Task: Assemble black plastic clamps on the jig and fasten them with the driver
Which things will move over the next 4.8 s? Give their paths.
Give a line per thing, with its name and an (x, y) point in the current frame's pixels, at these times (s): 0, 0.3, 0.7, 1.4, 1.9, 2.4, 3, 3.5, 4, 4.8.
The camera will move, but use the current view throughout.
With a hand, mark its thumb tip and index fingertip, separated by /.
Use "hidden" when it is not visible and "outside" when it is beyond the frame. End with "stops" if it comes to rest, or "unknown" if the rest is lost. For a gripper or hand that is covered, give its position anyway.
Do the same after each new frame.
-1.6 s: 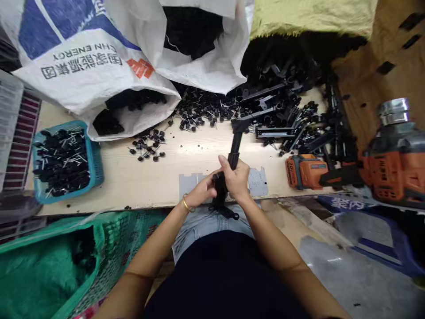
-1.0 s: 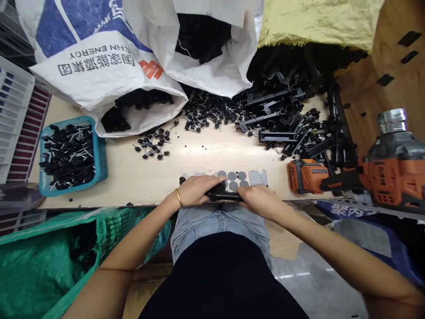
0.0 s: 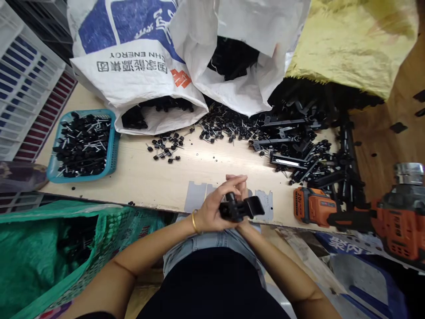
black folding clamp assembly: (240, 208) (227, 158) (236, 151) (230, 151) stops
black plastic channel arm: hidden hidden hidden (253, 178) (245, 190) (230, 188) stops
short black plastic link: hidden hidden hidden (193, 147) (214, 192) (216, 189) (221, 188) (219, 189) (222, 186) (222, 185)
left hand: (247, 219)/(247, 192) (243, 168)/(245, 156) (232, 145)/(232, 132) (187, 156)/(191, 152) (213, 195)/(212, 187) (222, 191)/(219, 184) (225, 189)/(224, 180) (224, 189)/(223, 183) (225, 189)/(224, 181) (226, 187)/(228, 182)

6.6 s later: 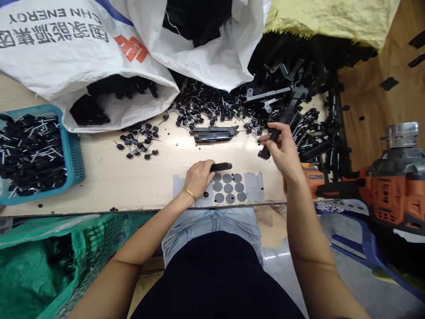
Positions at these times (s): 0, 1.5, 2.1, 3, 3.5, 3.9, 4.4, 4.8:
black plastic channel arm: (219, 167) (221, 190) (220, 194) (218, 176) (216, 172) (213, 167) stops
short black plastic link: (205, 189) (224, 221) (222, 224) (193, 185) (198, 183) (197, 175) stops
black forked clamp arm: (279, 127) (243, 161) (245, 165) (244, 168) (244, 173) (245, 178) stops
black knob screw: hidden hidden hidden hidden hidden (252, 153) (236, 171) (230, 173)
black knob screw: hidden hidden hidden hidden hidden (181, 125) (178, 146) (187, 157)
left hand: (213, 170)/(215, 166) (220, 194)/(220, 184) (221, 198)/(219, 195) (222, 182)/(222, 170) (226, 182)/(230, 170) (178, 127)/(184, 119) (178, 150)/(179, 144) (185, 158)/(190, 156)
right hand: (265, 140)/(267, 124) (234, 160)/(227, 176) (235, 164)/(228, 180) (223, 180)/(221, 171) (253, 148)/(252, 142) (256, 154)/(256, 152) (241, 172)/(233, 172) (238, 175)/(228, 176)

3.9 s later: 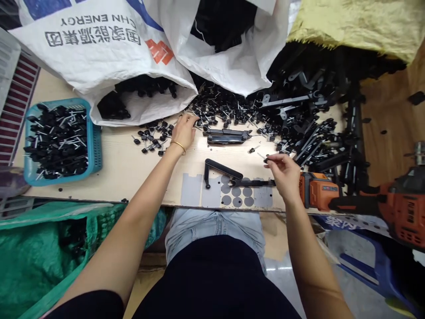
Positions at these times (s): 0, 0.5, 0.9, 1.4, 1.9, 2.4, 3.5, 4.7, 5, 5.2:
black plastic channel arm: (224, 169) (224, 169) (222, 169) (223, 168) (225, 167) (225, 166) (225, 180) (221, 201) (224, 200) (225, 200)
short black plastic link: (207, 175) (207, 175) (206, 174) (206, 173) (207, 173) (206, 172) (214, 209) (224, 228) (229, 226) (230, 227)
black forked clamp arm: (254, 183) (254, 183) (255, 183) (254, 183) (256, 185) (256, 184) (258, 163) (256, 164) (261, 166) (249, 157)
black knob screw: (264, 159) (247, 174) (240, 177) (240, 177) (238, 181) (237, 180) hidden hidden hidden hidden
black knob screw: (195, 126) (191, 146) (199, 157) (206, 152) hidden hidden hidden hidden hidden hidden
left hand: (192, 127)/(198, 120) (191, 149)/(192, 144) (197, 157)/(202, 156) (197, 158)/(202, 162) (201, 155)/(206, 159) (210, 157)/(208, 156) (231, 183)/(230, 180) (233, 182)/(243, 185) (231, 177)/(242, 180) (232, 177)/(243, 182)
right hand: (268, 160)/(268, 158) (252, 177)/(243, 176) (249, 179)/(238, 179) (246, 181)/(236, 175) (240, 187)/(241, 172) (243, 184)/(242, 170) (263, 170)/(251, 165) (243, 168)/(235, 181) (249, 168)/(237, 179) (236, 164)/(232, 181)

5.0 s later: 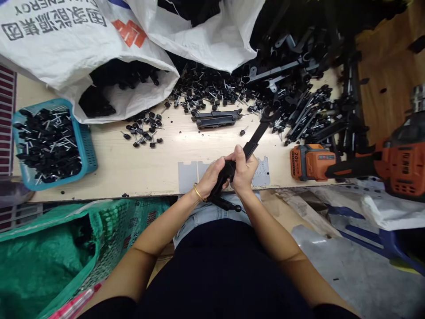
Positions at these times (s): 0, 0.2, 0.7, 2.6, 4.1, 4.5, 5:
black plastic channel arm: (220, 182) (222, 181) (218, 176) (221, 171) (216, 127) stops
black forked clamp arm: (253, 142) (241, 135) (244, 134) (239, 163) (217, 119) stops
black plastic channel arm: hidden hidden hidden hidden (305, 107) (303, 117) (284, 126)
left hand: (222, 155)/(236, 159) (223, 155)/(237, 161) (220, 153)/(236, 161) (232, 180)/(228, 151) (144, 99)/(132, 86) (160, 78)/(154, 70) (154, 90)/(152, 93)
right hand: (238, 143)/(229, 157) (225, 142)/(225, 160) (233, 133)/(230, 151) unknown

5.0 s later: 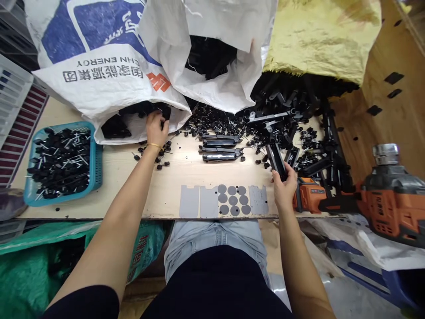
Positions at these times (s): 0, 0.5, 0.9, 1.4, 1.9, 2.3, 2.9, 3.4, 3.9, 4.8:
black plastic channel arm: (277, 160) (239, 199) (231, 185) (230, 182) (230, 183) (230, 183) (230, 185) (230, 185) (230, 185) (225, 188)
short black plastic link: (164, 115) (207, 183) (213, 185) (220, 179) (222, 179) (218, 181) (222, 179) (222, 180) (222, 180) (214, 197)
left hand: (168, 122)/(166, 124) (207, 188)/(209, 180) (218, 185)/(216, 180) (221, 181)/(220, 175) (221, 180)/(219, 176) (223, 180)/(220, 179) (226, 179)/(223, 178) (225, 179)/(225, 177) (223, 179)/(225, 176) (214, 185)/(218, 172)
right hand: (273, 170)/(283, 162) (243, 189)/(243, 189) (228, 188)/(232, 174) (228, 188)/(226, 174) (229, 188)/(225, 175) (229, 188)/(225, 175) (230, 190)/(225, 173) (230, 191)/(226, 172) (228, 190)/(225, 175) (260, 170)/(259, 170)

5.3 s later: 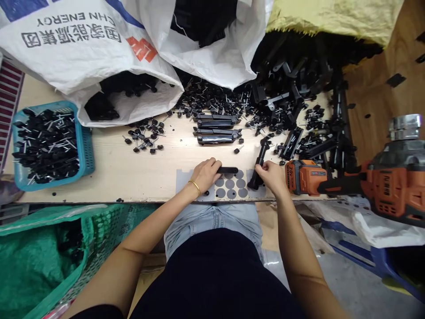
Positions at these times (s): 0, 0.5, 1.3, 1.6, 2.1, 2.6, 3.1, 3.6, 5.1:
black plastic channel arm: (226, 170) (209, 173) (224, 182) (226, 182) (225, 187) (225, 190) (227, 175) (216, 167) (211, 165)
short black plastic link: (206, 191) (202, 200) (227, 216) (226, 216) hidden hidden hidden (198, 177) (197, 177)
black forked clamp arm: (260, 163) (265, 160) (246, 158) (247, 158) (242, 159) (245, 167) (252, 164) (246, 170) (247, 169)
black knob screw: hidden hidden hidden hidden hidden hidden hidden (256, 125) (230, 168)
left hand: (219, 172)/(220, 170) (211, 170)/(210, 169) (228, 189)/(226, 177) (227, 189)/(226, 177) (222, 196)/(223, 184) (217, 194)/(222, 188) (219, 176)/(223, 173) (221, 169)/(230, 164) (188, 156)/(190, 153)
right hand: (257, 166)/(261, 171) (263, 159)/(259, 163) (239, 154)/(238, 166) (242, 153)/(240, 166) (236, 160)/(233, 174) (240, 164)/(236, 176) (244, 160)/(237, 170) (251, 129)/(253, 125) (229, 169)/(228, 164)

